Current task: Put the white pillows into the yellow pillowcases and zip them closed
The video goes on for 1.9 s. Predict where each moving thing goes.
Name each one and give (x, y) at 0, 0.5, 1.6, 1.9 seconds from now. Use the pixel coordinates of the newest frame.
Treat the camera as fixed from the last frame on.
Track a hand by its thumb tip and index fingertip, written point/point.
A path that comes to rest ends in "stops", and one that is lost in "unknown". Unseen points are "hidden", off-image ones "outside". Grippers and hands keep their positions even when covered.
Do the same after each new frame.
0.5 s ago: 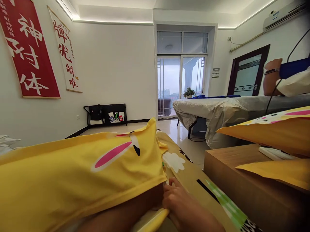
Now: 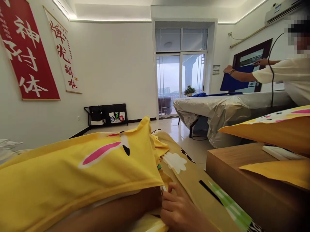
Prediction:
yellow rabbit-print pillowcase: (87, 177) (111, 198) (96, 211) (97, 211)
white pillow: hidden (106, 214) (99, 196) (100, 194)
right hand: (160, 214)/(165, 228) (160, 202)/(173, 209) (143, 185)/(148, 189) (147, 178)/(148, 170)

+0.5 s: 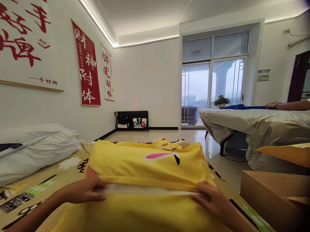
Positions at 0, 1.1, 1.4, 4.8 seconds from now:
yellow rabbit-print pillowcase: (148, 180) (135, 188) (135, 189) (130, 200)
white pillow: (145, 190) (137, 179) (137, 178) (118, 177)
right hand: (187, 194)/(199, 204) (171, 182)/(174, 187) (173, 177)/(174, 171) (187, 199)/(185, 188)

